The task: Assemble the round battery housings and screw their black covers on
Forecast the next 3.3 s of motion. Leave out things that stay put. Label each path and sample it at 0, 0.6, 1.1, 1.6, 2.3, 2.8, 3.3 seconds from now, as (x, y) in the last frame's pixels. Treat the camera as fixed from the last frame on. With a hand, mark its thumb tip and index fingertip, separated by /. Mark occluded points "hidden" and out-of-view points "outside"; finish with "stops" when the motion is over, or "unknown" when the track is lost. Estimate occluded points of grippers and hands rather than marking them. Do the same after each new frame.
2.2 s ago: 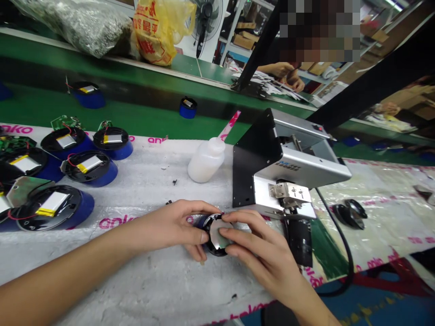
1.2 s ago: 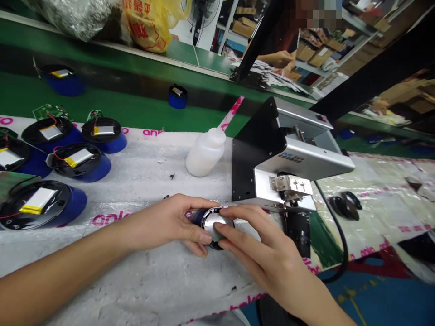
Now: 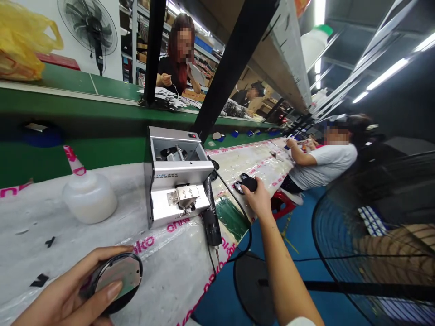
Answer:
round blue battery housing: (106, 287) (112, 283) (107, 291) (104, 293) (95, 299) (96, 298) (109, 288)
round black cover: (249, 183) (200, 267) (172, 261) (157, 273) (136, 280) (139, 276) (136, 282)
right hand: (245, 180)/(250, 176) outside/(178, 232) (145, 297)/(151, 260) outside/(126, 269) outside/(85, 274) outside/(99, 265) (201, 212)/(210, 191)

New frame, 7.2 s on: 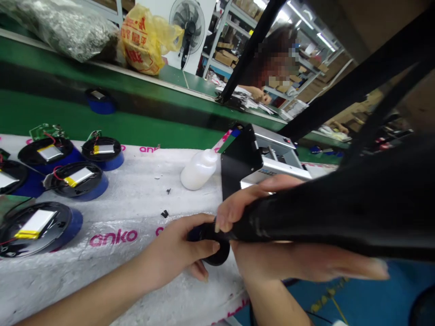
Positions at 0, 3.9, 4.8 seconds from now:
black electric screwdriver: (333, 210) (281, 228) (281, 228)
white glue bottle with pink nozzle: (200, 169) (214, 172) (283, 213)
round blue battery housing: hidden (242, 225) (205, 226)
left hand: (223, 245)/(221, 234) (228, 186)/(227, 155) (218, 254)/(218, 210)

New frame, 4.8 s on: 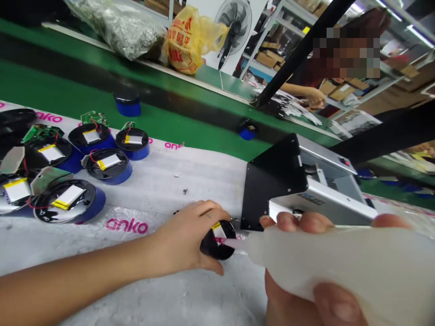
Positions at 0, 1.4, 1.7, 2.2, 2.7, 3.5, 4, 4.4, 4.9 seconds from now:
white glue bottle with pink nozzle: (347, 272) hidden outside (256, 180) (212, 171) stops
left hand: (227, 276)/(235, 226) (225, 277)/(233, 197) outside/(289, 214) (263, 191)/(254, 152) (190, 190)/(192, 187) (203, 228)/(205, 232) (203, 228)/(203, 225) (208, 233)/(210, 220) (212, 239)/(211, 229)

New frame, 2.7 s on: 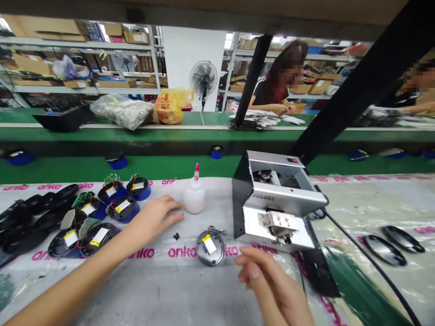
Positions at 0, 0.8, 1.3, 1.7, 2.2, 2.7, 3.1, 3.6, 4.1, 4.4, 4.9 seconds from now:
round blue battery housing: (211, 247) (208, 246) (206, 245) (208, 247) (206, 252) (205, 252) (205, 251) (206, 251) (205, 253) (208, 259) (209, 266)
left hand: (183, 214)/(186, 211) (194, 242)/(196, 245) (192, 241)/(193, 239) (193, 242)/(197, 234) (196, 246)/(198, 240) (194, 248)/(196, 240) (195, 243)/(196, 236) (195, 242)/(197, 236) (199, 257)/(203, 228) (212, 285)/(218, 229) (207, 260)/(215, 237)
right hand: (248, 263)/(237, 252) (211, 219)/(206, 215) (212, 236)/(203, 234) (206, 248)/(219, 261) (207, 262)/(207, 241) (207, 259)/(207, 239) (205, 254)/(208, 238) (205, 252)/(205, 236) (217, 259)/(209, 238) (224, 270)/(220, 245) (218, 275)/(219, 250)

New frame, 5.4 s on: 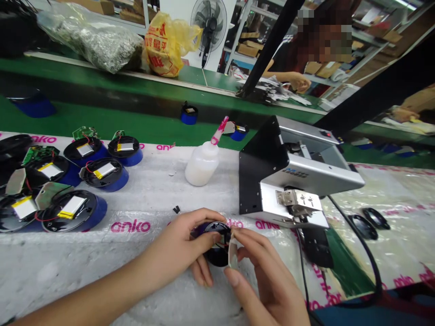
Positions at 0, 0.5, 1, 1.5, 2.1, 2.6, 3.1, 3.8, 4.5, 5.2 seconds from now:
round black cover: (362, 227) (362, 227) (362, 227) (362, 227) (364, 224) (365, 222) (325, 264) (250, 263) (220, 247) (221, 246)
left hand: (223, 233)/(228, 225) (222, 273)/(229, 220) (222, 239)/(229, 218) (221, 233)/(230, 223) (236, 235)/(220, 223) unknown
right hand: (233, 264)/(233, 233) (229, 256)/(215, 241) (230, 254)/(213, 242) (225, 246)/(214, 237) (349, 229)/(327, 217) (358, 219)/(371, 215) (323, 278)/(320, 231) (242, 275)/(256, 235) (220, 267)/(211, 223) (216, 270)/(208, 222)

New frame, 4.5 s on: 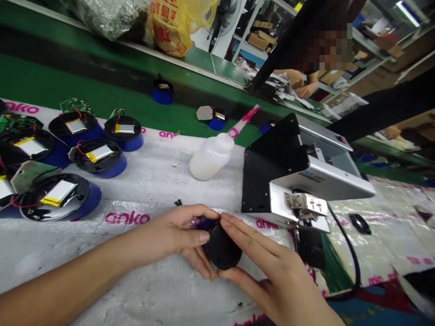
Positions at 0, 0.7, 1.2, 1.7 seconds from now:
black electric screwdriver: (311, 247) (311, 247) (310, 246) outside
left hand: (217, 235)/(223, 219) (229, 251)/(229, 228) (234, 241)/(220, 222) (243, 243)/(219, 223)
right hand: (225, 265)/(219, 220) (220, 269)/(215, 219) (305, 222)/(302, 203) unknown

